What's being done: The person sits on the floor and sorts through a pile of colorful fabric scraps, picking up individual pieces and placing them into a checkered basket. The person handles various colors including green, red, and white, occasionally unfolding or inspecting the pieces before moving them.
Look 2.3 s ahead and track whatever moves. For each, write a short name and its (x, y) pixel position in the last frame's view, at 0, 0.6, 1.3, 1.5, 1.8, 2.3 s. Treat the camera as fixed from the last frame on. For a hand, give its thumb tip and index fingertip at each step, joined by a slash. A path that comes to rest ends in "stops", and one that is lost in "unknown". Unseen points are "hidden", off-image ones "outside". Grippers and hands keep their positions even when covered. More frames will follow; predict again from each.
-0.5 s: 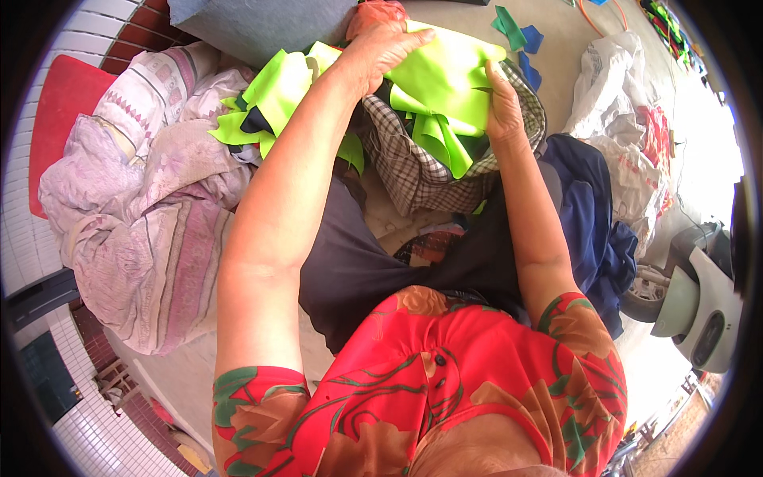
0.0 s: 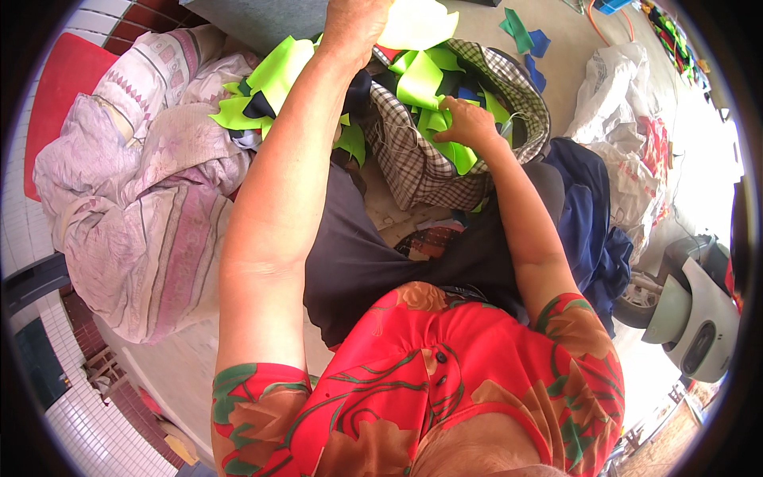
neon green fabric piece: (415, 24) (396, 25) (423, 53) (429, 53) (434, 103) hidden
neon green fabric piece: (452, 141) (475, 77) (503, 57) (509, 52) (483, 52) (441, 51)
left hand: outside outside (416, 41)/(408, 31) (423, 44)/(415, 34) (473, 79)/(469, 53) (425, 19)/(435, 10)
right hand: (438, 132)/(447, 109) (515, 60)/(491, 49) (552, 63)/(535, 40) (550, 58)/(528, 35) (512, 47)/(489, 28) (503, 55)/(489, 47)

